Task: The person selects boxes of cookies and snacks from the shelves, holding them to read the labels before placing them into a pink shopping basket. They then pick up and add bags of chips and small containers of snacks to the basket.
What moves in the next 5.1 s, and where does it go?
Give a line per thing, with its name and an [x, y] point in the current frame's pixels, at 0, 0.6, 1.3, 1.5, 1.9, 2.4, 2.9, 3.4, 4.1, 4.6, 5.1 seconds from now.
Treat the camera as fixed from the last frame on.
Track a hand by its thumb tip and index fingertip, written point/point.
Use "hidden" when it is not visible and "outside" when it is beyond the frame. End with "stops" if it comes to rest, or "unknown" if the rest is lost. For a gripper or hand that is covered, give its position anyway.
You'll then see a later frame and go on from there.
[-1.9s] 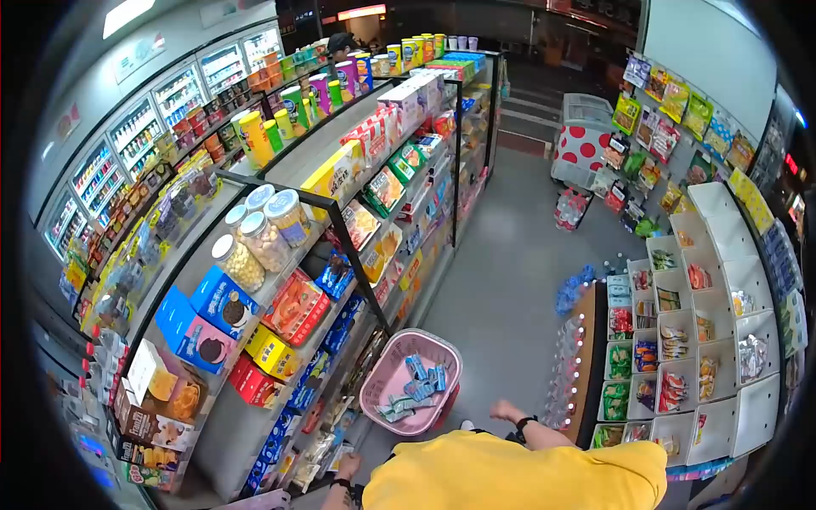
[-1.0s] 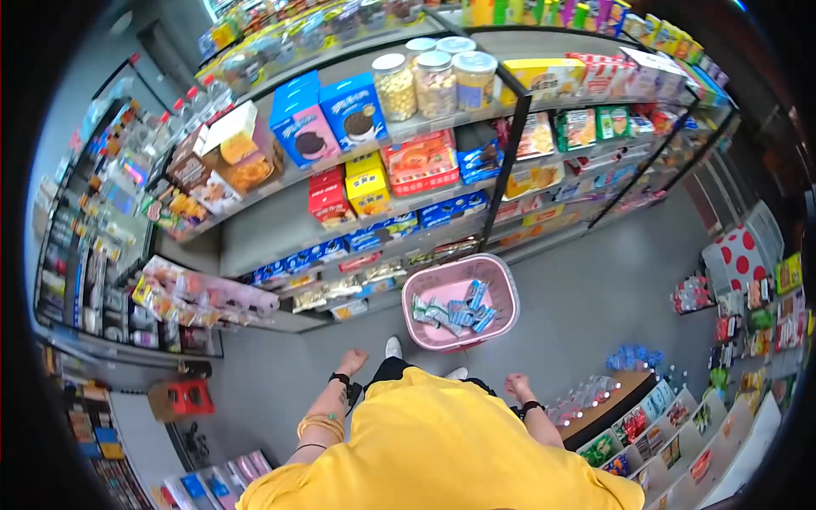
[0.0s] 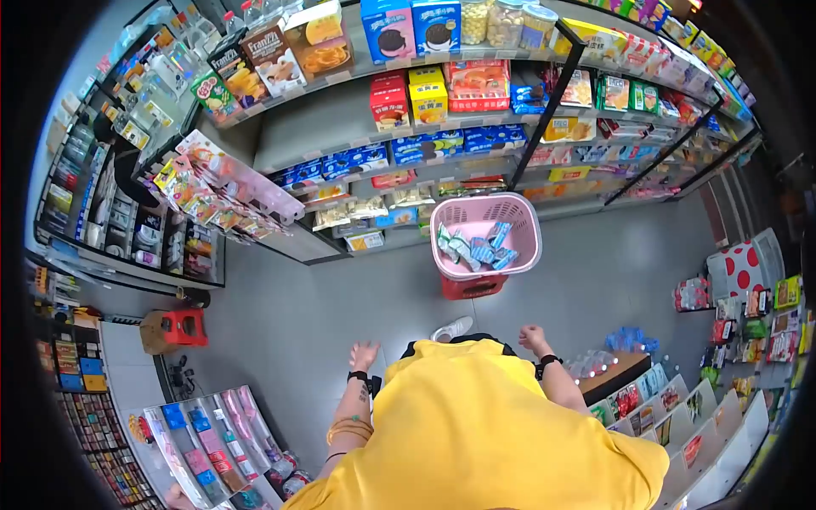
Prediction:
left hand: [380, 344]/[370, 341] [378, 390]/[375, 391] [364, 380]/[360, 382] [361, 373]/[357, 374] [363, 367]/[359, 368] [361, 375]/[356, 377] [362, 375]/[357, 376] [361, 378]/[357, 380] [358, 377]/[354, 377] [362, 376]/[358, 378] [365, 379]/[362, 380]
right hand: [521, 328]/[521, 329] [498, 392]/[499, 381] [489, 417]/[488, 406] [502, 420]/[493, 402] [491, 410]/[489, 389] [506, 411]/[496, 393] [483, 399]/[482, 383] [477, 407]/[472, 389] [472, 405]/[465, 389] [496, 406]/[486, 385] [522, 391]/[519, 380]

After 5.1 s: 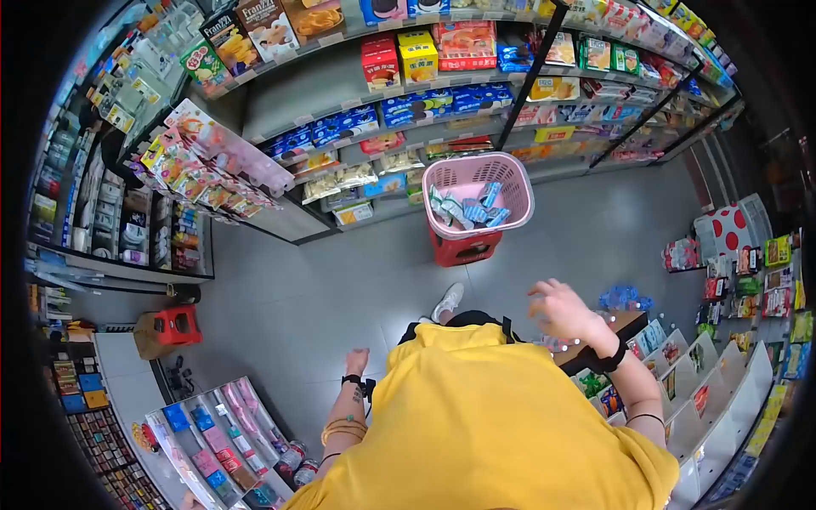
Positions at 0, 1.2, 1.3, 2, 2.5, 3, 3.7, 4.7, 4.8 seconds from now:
left hand: [368, 348]/[365, 351] [376, 359]/[371, 360] [376, 361]/[371, 364] [381, 354]/[378, 355] [385, 342]/[382, 344] [387, 331]/[385, 336] [407, 302]/[403, 307] [414, 345]/[410, 351] [422, 363]/[419, 369]
right hand: [538, 331]/[534, 321] outside outside [535, 337]/[538, 336] [522, 337]/[522, 336] [527, 295]/[527, 294] [537, 258]/[537, 261] [445, 214]/[439, 186] [443, 216]/[438, 186]

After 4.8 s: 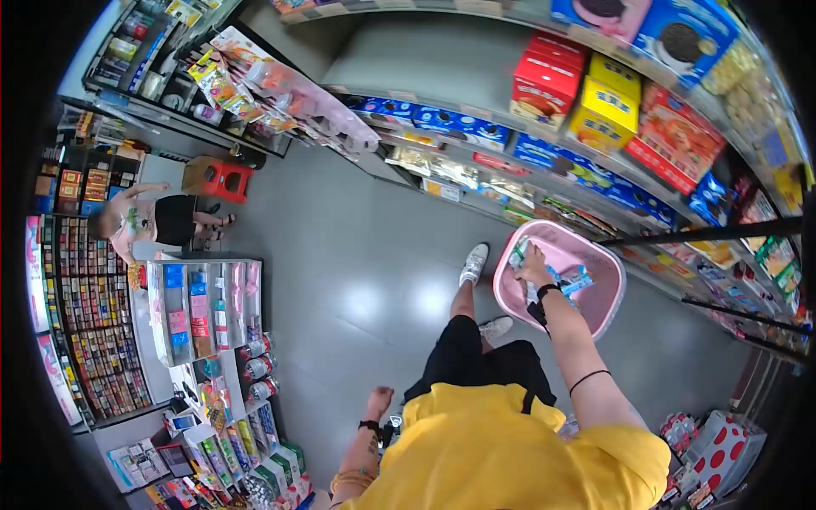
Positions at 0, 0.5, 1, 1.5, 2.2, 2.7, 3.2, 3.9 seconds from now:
green snack bags: [519, 254] [526, 257] [527, 264] [571, 279] [581, 360] [518, 260] [433, 196] [451, 242]
left hand: [392, 390]/[389, 389] [408, 390]/[406, 390] [406, 378]/[404, 377] [427, 315]/[424, 307] [533, 385]/[561, 349] [432, 236]/[469, 222] [378, 167]/[386, 161] [435, 197]/[451, 205]
right hand: [514, 276]/[532, 240] [510, 269]/[532, 242] [519, 271]/[528, 252] [572, 287]/[580, 275] [630, 400]/[626, 349] [531, 286]/[552, 234] [391, 197]/[409, 157] [417, 272]/[453, 220]

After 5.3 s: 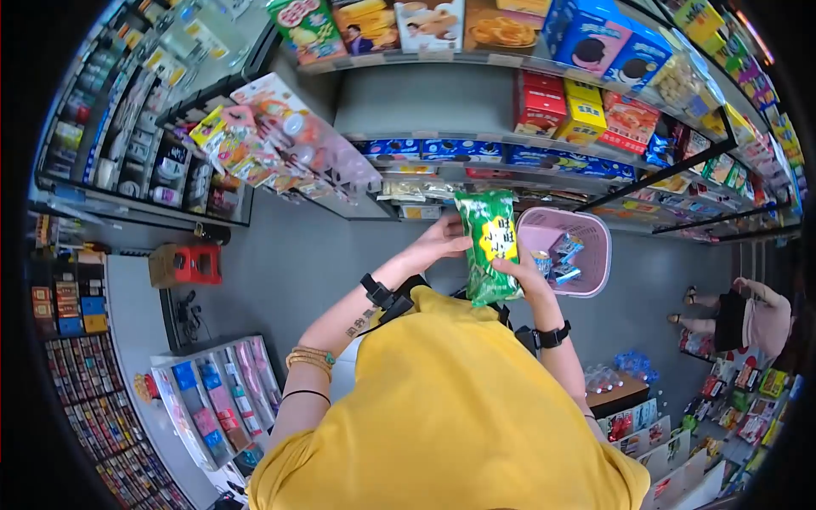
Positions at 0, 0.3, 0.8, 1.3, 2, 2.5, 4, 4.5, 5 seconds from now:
green snack bags: [490, 242] [431, 229] [420, 172] [433, 94] [428, 93] stops
left hand: [468, 241]/[463, 218] [428, 234]/[424, 209] [414, 164]/[403, 151] [423, 82]/[413, 82] [416, 81]/[410, 84] [406, 87]/[396, 74] [395, 241]/[390, 244] [374, 256]/[371, 262] [405, 269]/[399, 267]
right hand: [493, 261]/[498, 230] [425, 257]/[447, 209] [413, 203]/[437, 162] [423, 95]/[451, 85] [429, 88]/[451, 84] [425, 91]/[448, 85] [471, 364]/[470, 366] [515, 325]/[515, 327] [543, 330]/[544, 330]

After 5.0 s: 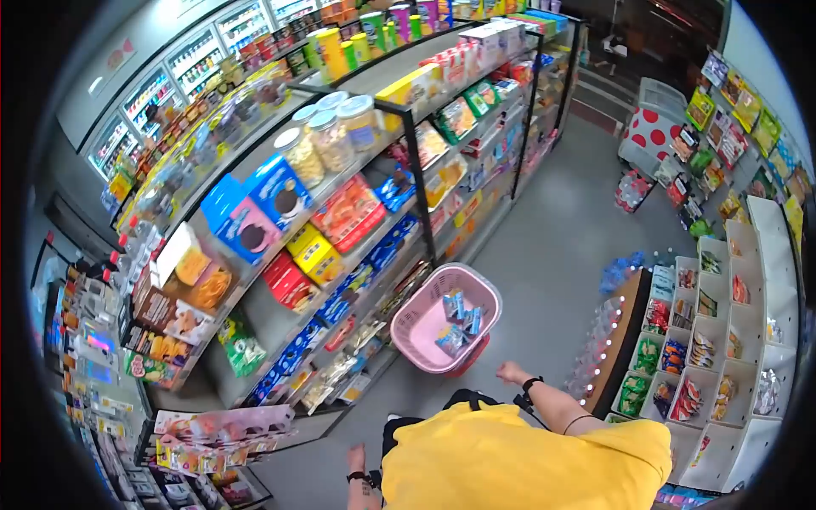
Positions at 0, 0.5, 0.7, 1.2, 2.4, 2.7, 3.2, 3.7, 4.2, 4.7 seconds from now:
left hand: [361, 443]/[360, 445] [375, 451]/[372, 457] [367, 444]/[367, 449] [383, 468]/[384, 472] [367, 447]/[366, 451] [361, 433]/[359, 436] [355, 438]/[355, 443] [370, 460]/[371, 465] [371, 466]/[373, 471] [372, 466]/[354, 479]
right hand: [495, 376]/[497, 373] [471, 349]/[473, 342] [469, 345]/[473, 339] [472, 339]/[477, 337] [372, 295]/[373, 268] [428, 350]/[427, 343] [464, 360]/[469, 339] [471, 352]/[479, 339] [472, 352]/[483, 351] [475, 356]/[478, 334]

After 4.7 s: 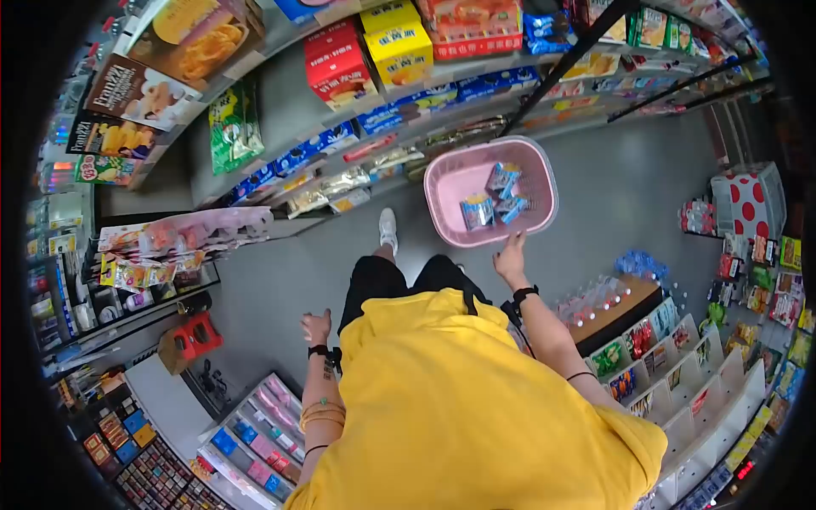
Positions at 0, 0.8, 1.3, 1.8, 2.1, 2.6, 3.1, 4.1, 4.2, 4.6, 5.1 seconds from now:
small blue snack pack: [477, 212] [477, 212] [475, 206] [477, 208] [471, 210] [468, 216] [477, 219] [464, 229] [463, 229] [456, 225] [370, 219]
left hand: [330, 310]/[304, 315] [333, 328]/[324, 326] [335, 360]/[330, 361] [347, 359]/[343, 359] [358, 364]/[354, 365] [355, 358]/[351, 358] [346, 346]/[343, 345] outside/[223, 471] outside/[225, 479] [273, 449]/[242, 435] [317, 278]/[321, 272]
right hand: [497, 254]/[515, 234] [468, 217]/[474, 194] [466, 216]/[466, 208] [474, 222]/[478, 201] [470, 221]/[477, 193] [467, 218]/[468, 189] [471, 214]/[480, 202] [474, 225]/[480, 223] [473, 224]/[478, 222] [468, 219]/[472, 217] [387, 202]/[390, 194]

